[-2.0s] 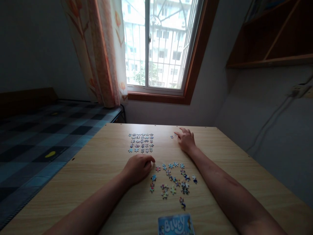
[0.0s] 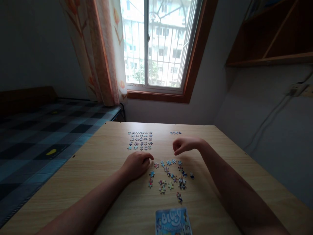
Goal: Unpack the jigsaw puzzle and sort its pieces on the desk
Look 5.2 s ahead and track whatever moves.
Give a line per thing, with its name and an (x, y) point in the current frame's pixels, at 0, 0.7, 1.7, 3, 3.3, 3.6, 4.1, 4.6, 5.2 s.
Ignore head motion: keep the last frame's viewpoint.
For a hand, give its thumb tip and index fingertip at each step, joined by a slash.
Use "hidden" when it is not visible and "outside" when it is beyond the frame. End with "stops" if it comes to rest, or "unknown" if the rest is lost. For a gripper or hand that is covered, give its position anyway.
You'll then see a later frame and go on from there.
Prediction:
blue and white jigsaw piece: (174, 161) (191, 139) (186, 134) hidden hidden hidden hidden hidden hidden
right hand: (176, 155)/(177, 153) (193, 140)/(190, 140) (186, 134)/(185, 135) (179, 135)/(176, 129) (174, 137)/(172, 133) stops

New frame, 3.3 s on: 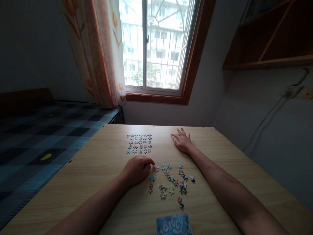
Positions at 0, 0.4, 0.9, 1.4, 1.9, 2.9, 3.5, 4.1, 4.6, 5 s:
pink jigsaw piece: (156, 169) (156, 169) (156, 169) (156, 169) (156, 169) (157, 165) (171, 143) (172, 138) stops
right hand: (174, 140)/(171, 135) (173, 140)/(171, 136) (174, 139)/(173, 135) (172, 140)/(171, 136) (172, 140)/(171, 136) (159, 165)/(156, 167) (172, 143)/(171, 144) (175, 140)/(172, 140) (174, 139)/(172, 139) (175, 137)/(173, 136)

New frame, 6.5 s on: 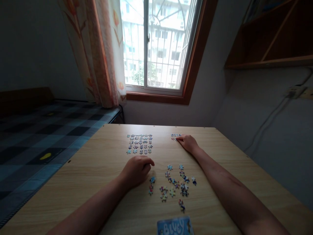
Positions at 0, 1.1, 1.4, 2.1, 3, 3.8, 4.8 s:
sky blue jigsaw piece: (170, 167) (169, 168) (177, 153) (181, 140) stops
pale blue patterned jigsaw piece: (181, 167) (181, 167) (181, 167) (181, 167) (181, 167) (181, 165) (185, 139)
right hand: (177, 139)/(176, 139) (171, 169)/(168, 168) (179, 154)/(177, 154) (182, 141)/(181, 141) (180, 139)/(179, 139) (182, 167)/(184, 162) (185, 140)/(183, 139)

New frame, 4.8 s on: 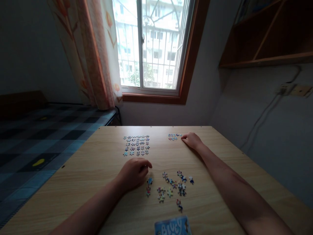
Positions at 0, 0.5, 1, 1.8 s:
right hand: (183, 139)/(181, 139) (180, 139)/(178, 140) (180, 139)/(178, 139) (181, 170)/(184, 164)

